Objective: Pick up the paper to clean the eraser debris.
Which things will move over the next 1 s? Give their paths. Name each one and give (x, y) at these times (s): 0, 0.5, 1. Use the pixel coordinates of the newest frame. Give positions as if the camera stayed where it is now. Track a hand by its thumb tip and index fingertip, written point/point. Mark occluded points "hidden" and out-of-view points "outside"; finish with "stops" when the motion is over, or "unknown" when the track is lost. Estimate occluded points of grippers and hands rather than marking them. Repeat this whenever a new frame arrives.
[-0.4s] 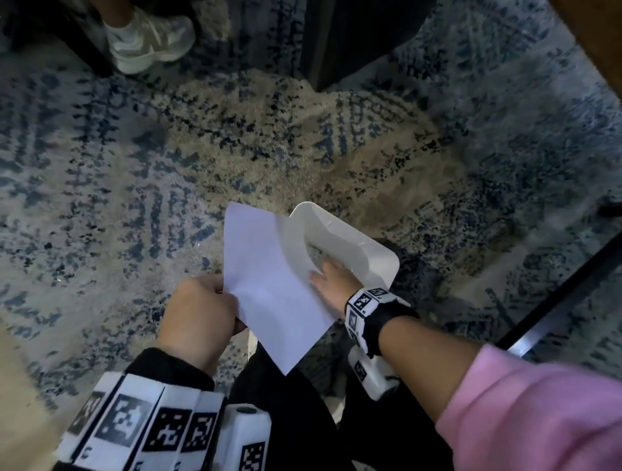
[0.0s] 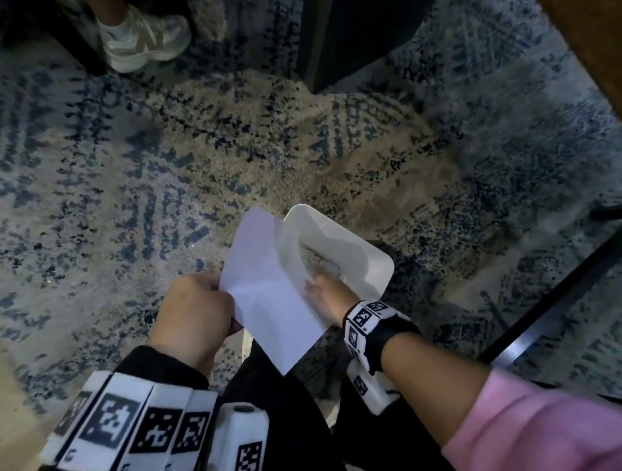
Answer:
left hand: (228, 311)/(248, 305) (222, 323)/(251, 297) (217, 322)/(244, 301)
right hand: (297, 286)/(307, 268) (305, 279)/(315, 270) (292, 265)/(300, 244)

